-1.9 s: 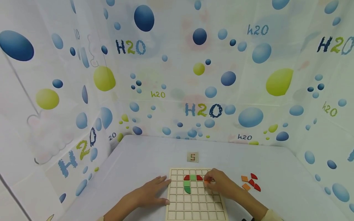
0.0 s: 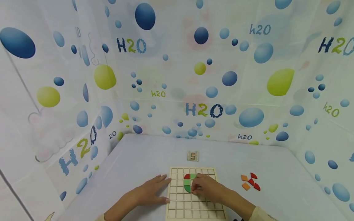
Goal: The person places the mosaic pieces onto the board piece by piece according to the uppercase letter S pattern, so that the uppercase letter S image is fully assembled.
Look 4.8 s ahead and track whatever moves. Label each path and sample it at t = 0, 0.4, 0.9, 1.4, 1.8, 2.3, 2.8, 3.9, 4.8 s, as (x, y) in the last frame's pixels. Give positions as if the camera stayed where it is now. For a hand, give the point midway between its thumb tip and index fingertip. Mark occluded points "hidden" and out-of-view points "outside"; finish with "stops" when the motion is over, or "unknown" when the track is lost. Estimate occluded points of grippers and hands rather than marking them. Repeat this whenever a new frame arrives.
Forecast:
red quarter-circle tile: (254, 176) (254, 176) (253, 175) (253, 175) (253, 175) (254, 174) (253, 174) (212, 184) (201, 189)
right hand: (188, 193) (192, 193) (221, 173) (246, 173) (249, 175) (248, 176) (247, 176) (206, 186) (195, 192)

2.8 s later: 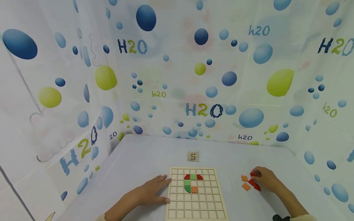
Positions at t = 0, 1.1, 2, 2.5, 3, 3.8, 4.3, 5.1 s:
red quarter-circle tile: (253, 174) (212, 184) (201, 189) stops
right hand: (247, 176) (206, 186) (195, 192) (196, 193) (197, 193) (240, 177) (240, 178) (238, 177)

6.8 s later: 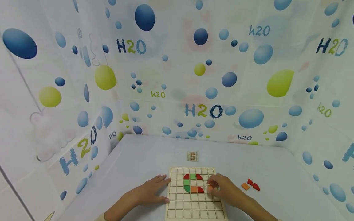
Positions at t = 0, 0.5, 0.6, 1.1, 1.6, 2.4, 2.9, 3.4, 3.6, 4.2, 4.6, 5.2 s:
orange square tile: (210, 188) (201, 196) stops
red quarter-circle tile: (256, 187) (256, 187) (256, 187) (256, 187) (256, 187) (256, 186) (256, 186) (256, 187) (257, 188) (257, 188) (245, 187) (211, 197)
right hand: (203, 189) (195, 200) (196, 200) (196, 201) (197, 200) (239, 181) (250, 187) (249, 188) (250, 189) (249, 189) (238, 189) (205, 200)

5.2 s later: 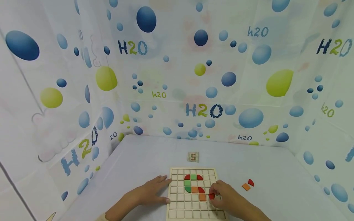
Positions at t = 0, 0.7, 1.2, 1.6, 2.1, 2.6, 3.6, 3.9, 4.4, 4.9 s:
red quarter-circle tile: (212, 196) (202, 204) stops
orange square tile: (246, 187) (246, 187) (246, 187) (246, 187) (246, 187) (244, 186) (241, 184) (237, 186) (213, 192) (195, 201)
right hand: (205, 199) (199, 208) (199, 208) (206, 198) (237, 186) (239, 188) (234, 187) (229, 188) (206, 193) (189, 206)

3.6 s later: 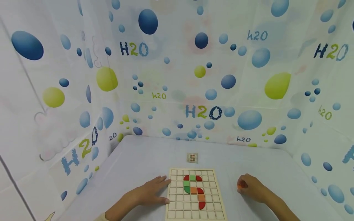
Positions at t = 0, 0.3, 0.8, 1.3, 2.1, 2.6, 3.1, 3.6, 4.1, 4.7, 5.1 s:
orange square tile: (240, 185) (235, 187) (212, 193) (195, 202) (193, 206) stops
right hand: (233, 187) (228, 189) (205, 194) (189, 206) (188, 209) (189, 210) (205, 189) (241, 184) (243, 185) (244, 188) (240, 189)

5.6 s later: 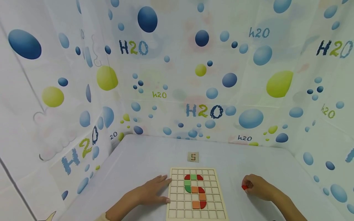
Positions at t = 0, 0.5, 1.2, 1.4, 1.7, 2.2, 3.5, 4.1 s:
red quarter-circle tile: (244, 187) (232, 184) (198, 196) (191, 200) (187, 205) stops
right hand: (239, 188) (226, 187) (191, 197) (185, 203) (181, 209) stops

